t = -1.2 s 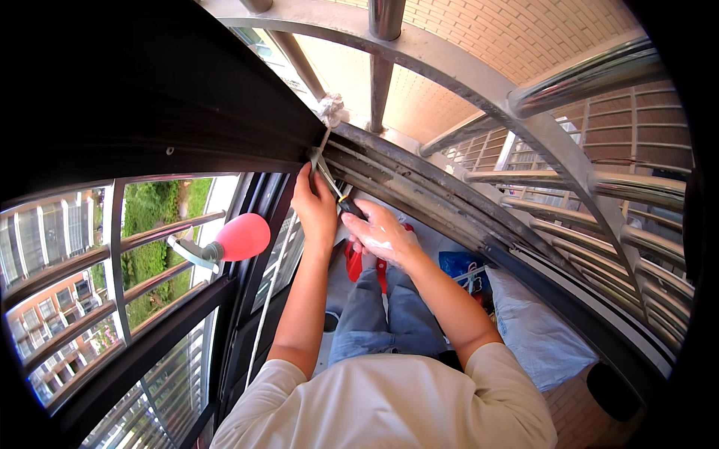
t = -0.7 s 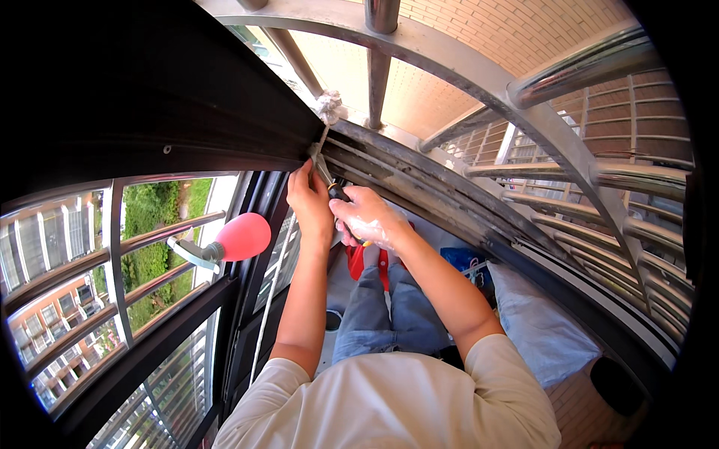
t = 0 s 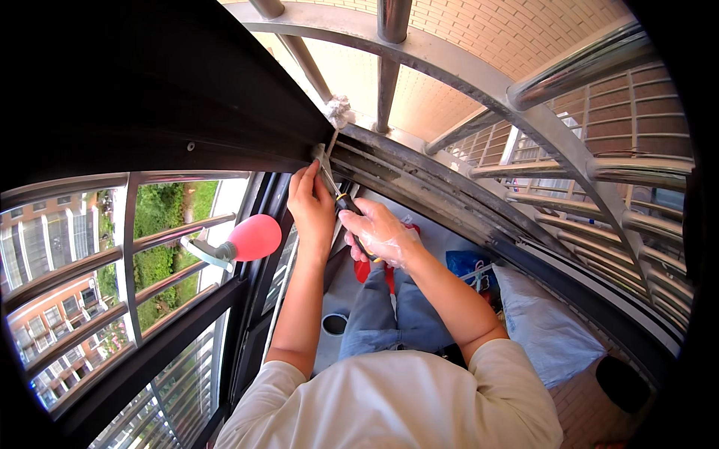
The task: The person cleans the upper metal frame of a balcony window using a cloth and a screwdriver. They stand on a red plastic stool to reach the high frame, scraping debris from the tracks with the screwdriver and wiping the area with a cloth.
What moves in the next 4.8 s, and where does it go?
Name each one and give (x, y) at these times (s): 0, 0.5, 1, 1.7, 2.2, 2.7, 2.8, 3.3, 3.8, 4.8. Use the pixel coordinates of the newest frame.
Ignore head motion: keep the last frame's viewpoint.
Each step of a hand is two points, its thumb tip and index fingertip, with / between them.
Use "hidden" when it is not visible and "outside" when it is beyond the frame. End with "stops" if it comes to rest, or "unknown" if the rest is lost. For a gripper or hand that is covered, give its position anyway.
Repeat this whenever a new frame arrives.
black and yellow screwdriver: (342, 199) (342, 195) (344, 200) (356, 188) (367, 184) (356, 167) (349, 166) (311, 146) (341, 180) (280, 159)
grey-green cloth: (324, 166) (323, 165) (327, 171) (328, 171) (332, 163) (326, 156) (316, 152) (266, 140) (314, 168) (235, 125)
left hand: (315, 177)/(317, 163) (312, 172)/(314, 157) (318, 174)/(312, 170) (312, 172)/(313, 171) (317, 163)/(325, 158) (307, 155)/(323, 146) (300, 156)/(316, 145) (284, 167)/(282, 152) (325, 189)/(322, 183) (256, 176)/(252, 155)
right hand: (341, 214)/(348, 227) (341, 211)/(350, 221) (341, 219)/(346, 211) (364, 203)/(364, 183) (376, 200)/(376, 178) (365, 180)/(361, 158) (356, 180)/(352, 155) (317, 165)/(315, 130) (340, 197)/(347, 182) (281, 184)/(292, 146)

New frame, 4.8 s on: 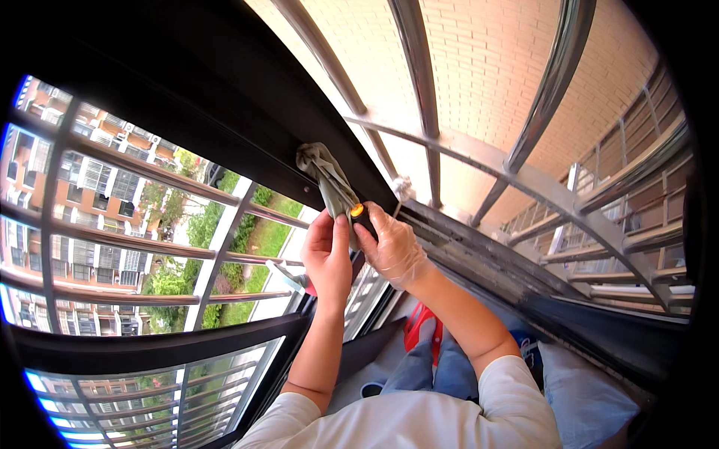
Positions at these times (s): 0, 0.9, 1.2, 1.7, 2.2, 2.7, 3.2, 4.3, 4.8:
black and yellow screwdriver: (357, 211) (322, 175) (195, 66) (98, 12) (96, 20) (95, 27) hidden (333, 200) (380, 232)
grey-green cloth: (330, 183) (281, 154) (139, 64) hidden hidden hidden hidden (297, 155) (353, 202)
left hand: (340, 219)/(338, 206) (301, 205)/(293, 191) (169, 137)/(162, 108) (87, 80)/(95, 58) unknown
right hand: (356, 228)/(366, 203) (322, 198)/(334, 166) (188, 95)/(230, 79) (83, 34)/outside unknown

